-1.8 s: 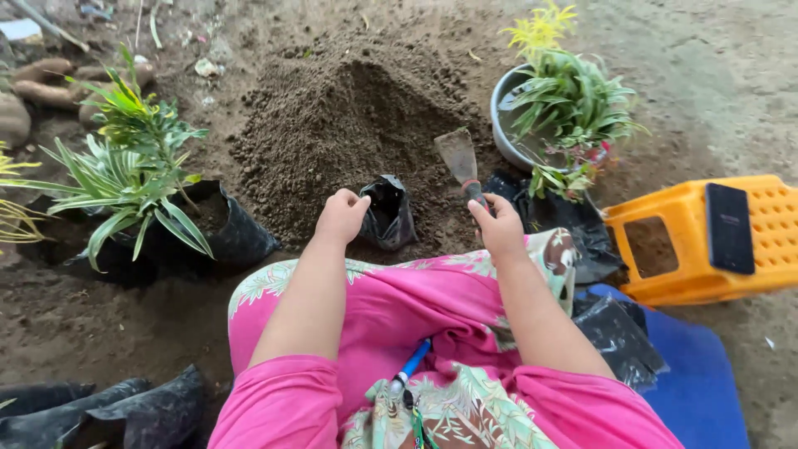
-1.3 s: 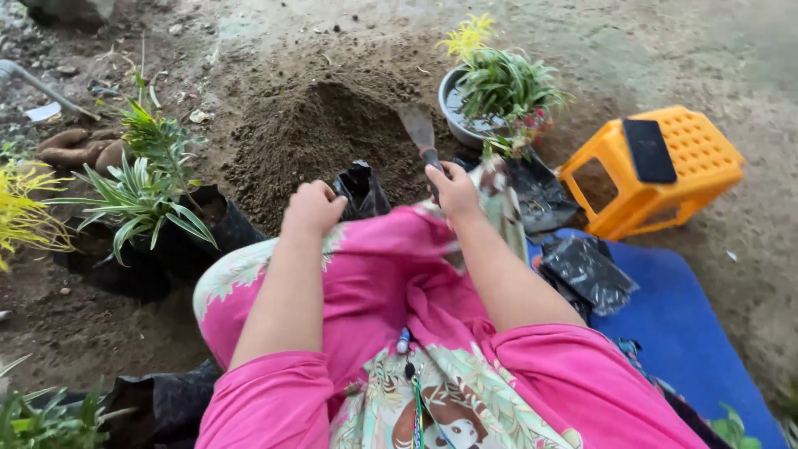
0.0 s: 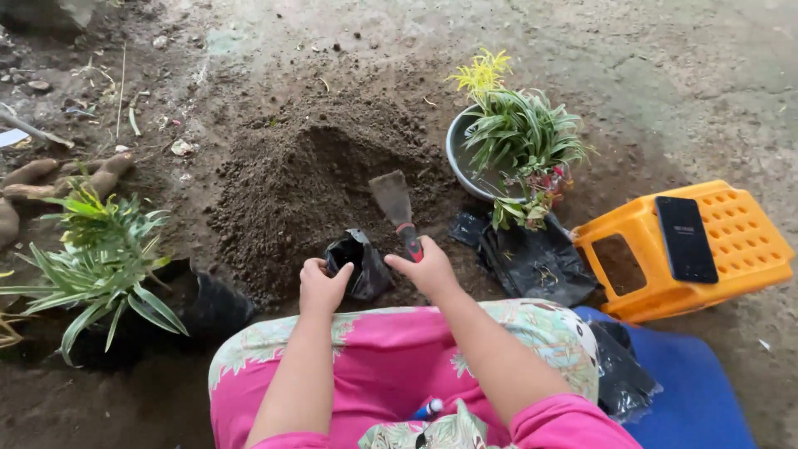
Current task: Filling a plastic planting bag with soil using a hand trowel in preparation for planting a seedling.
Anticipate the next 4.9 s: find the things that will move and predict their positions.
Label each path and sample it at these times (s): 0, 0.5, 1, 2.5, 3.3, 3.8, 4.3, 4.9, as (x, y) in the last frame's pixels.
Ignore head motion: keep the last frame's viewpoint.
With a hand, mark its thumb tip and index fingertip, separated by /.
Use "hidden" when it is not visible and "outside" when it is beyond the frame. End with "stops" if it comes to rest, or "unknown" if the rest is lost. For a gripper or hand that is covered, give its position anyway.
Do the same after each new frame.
hand trowel with red and black handle: (401, 220) (391, 225) (387, 227) (432, 188) (425, 136) (399, 164) (344, 136) (433, 143)
small black plastic planting bag: (359, 264) (368, 266) (372, 266) (409, 245) (414, 243) stops
left hand: (352, 267)/(325, 265) (361, 260)/(356, 269) (372, 258)/(371, 266) (387, 233)/(385, 248) (386, 230)/(387, 244) (387, 231)/(387, 245) (383, 228)/(380, 244) (383, 229)/(377, 242)
right hand: (387, 261)/(410, 256) (382, 260)/(402, 254) (382, 256)/(401, 256) (433, 207)/(442, 200) (432, 145)/(438, 151) (413, 173)/(415, 163) (362, 143)/(354, 139) (440, 154)/(447, 154)

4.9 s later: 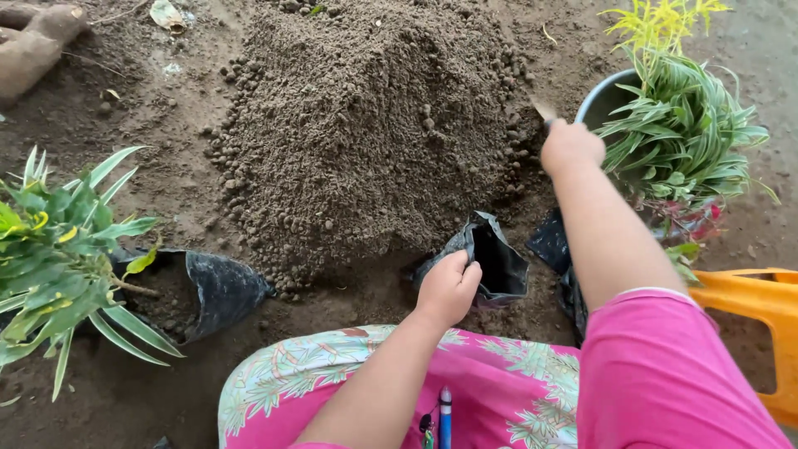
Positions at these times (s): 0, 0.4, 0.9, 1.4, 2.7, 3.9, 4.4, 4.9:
hand trowel with red and black handle: (547, 117) (504, 188) (565, 297) (492, 307) (575, 349) (566, 332) (570, 344) (566, 347)
small black plastic planting bag: (491, 261) (492, 266) (480, 294) (423, 319) (471, 329) (464, 318) (464, 327) (464, 327)
left hand: (475, 263)/(462, 281) (480, 276)/(468, 291) (456, 322)/(452, 335) (396, 337)/(409, 336) (456, 345)/(441, 341) (458, 328)/(426, 304) (456, 339)/(425, 307) (449, 339)/(423, 309)
right hand: (554, 139)/(559, 138) (513, 214)/(518, 190) (577, 330)/(585, 306) (504, 292)/(508, 281) (590, 389)/(593, 363) (578, 371)/(580, 346) (584, 386)/(584, 358) (581, 389)/(582, 361)

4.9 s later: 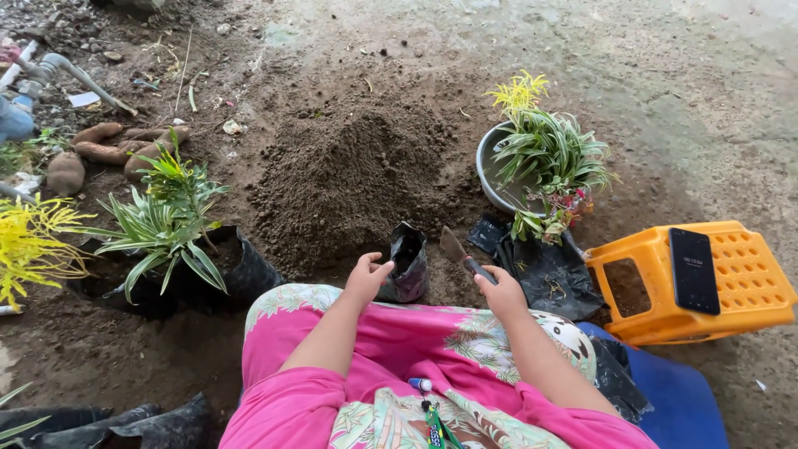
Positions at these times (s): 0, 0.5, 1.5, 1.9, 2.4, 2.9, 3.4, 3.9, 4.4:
hand trowel with red and black handle: (464, 257) (463, 258) (464, 259) (463, 258) (464, 259) (463, 258) (464, 259) (464, 259) (451, 220)
left hand: (394, 265)/(381, 258) (396, 264)/(384, 258) (395, 264)/(383, 260) (395, 264)/(384, 260) (397, 266)/(386, 261) (396, 265)/(386, 260) (397, 266)/(386, 261) (389, 258)/(378, 253) (394, 244)/(378, 256)
right hand: (475, 279)/(480, 270) (474, 277)/(480, 269) (474, 277)/(479, 270) (474, 277)/(479, 270) (474, 277)/(479, 270) (474, 277)/(480, 269) (474, 278)/(480, 271) (474, 278)/(479, 271) (458, 239)/(465, 233)

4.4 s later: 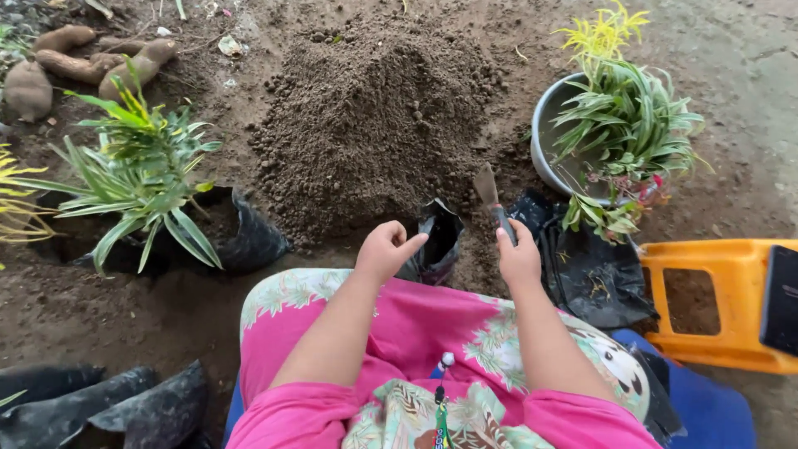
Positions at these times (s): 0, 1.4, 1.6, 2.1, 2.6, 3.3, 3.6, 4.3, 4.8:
hand trowel with red and black handle: (495, 206) (473, 206) (480, 194) (475, 217) (515, 183) (476, 204) (484, 189) (511, 169) (483, 182)
left hand: (423, 235)/(402, 246) (417, 202)/(414, 216) (415, 199)/(414, 213) stops
right hand: (502, 231)/(509, 222) (488, 215)/(484, 211) (502, 208)/(496, 201) (508, 230)/(501, 210) (516, 205)/(525, 193) (490, 212)/(486, 207) (508, 202)/(499, 195) (530, 195)/(531, 175) (492, 202)/(496, 190)

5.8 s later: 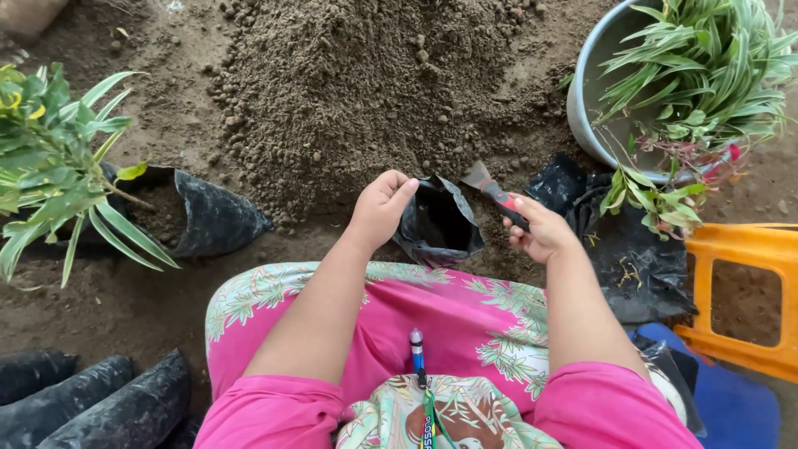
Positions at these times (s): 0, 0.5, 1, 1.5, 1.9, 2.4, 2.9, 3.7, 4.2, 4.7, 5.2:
hand trowel with red and black handle: (493, 190) (510, 173) (505, 193) (558, 81) (527, 90) (525, 118) (510, 204) (496, 185) (526, 187) (550, 209) (520, 212)
right hand: (515, 200)/(510, 193) (551, 190)/(537, 179) (557, 211)/(542, 188) (550, 112)/(561, 88) (517, 117)/(523, 120) (507, 145)/(522, 140) (529, 222)/(530, 220) (515, 204)/(511, 198) (567, 215)/(555, 199) (578, 219)/(573, 219) (549, 222)/(550, 218)

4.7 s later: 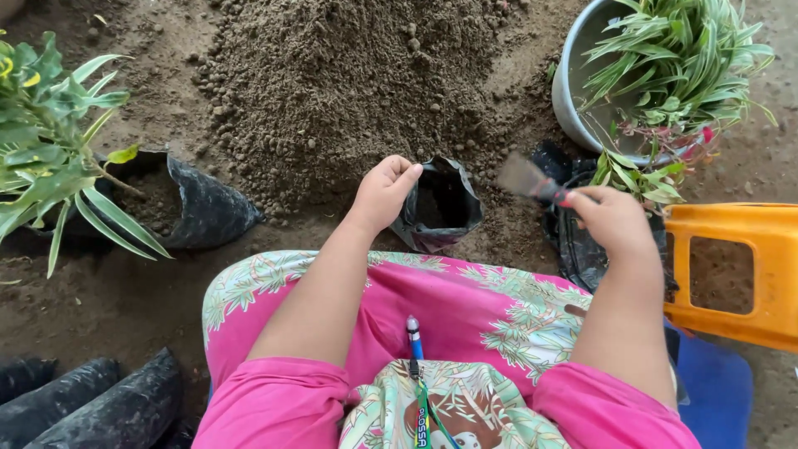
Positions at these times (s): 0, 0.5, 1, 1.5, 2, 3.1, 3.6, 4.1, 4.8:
hand trowel with red and black handle: (544, 188) (512, 196) (482, 193) (504, 177) (505, 189) (487, 134) (500, 171) (485, 176) (515, 177)
right hand: (571, 197)/(565, 198) (541, 204)/(540, 202) (495, 195)/(493, 191) (534, 191)/(526, 185) (555, 202)/(542, 188) (490, 170)/(500, 149) (530, 183)/(525, 178) (505, 188)/(502, 188) (557, 197)/(550, 182)

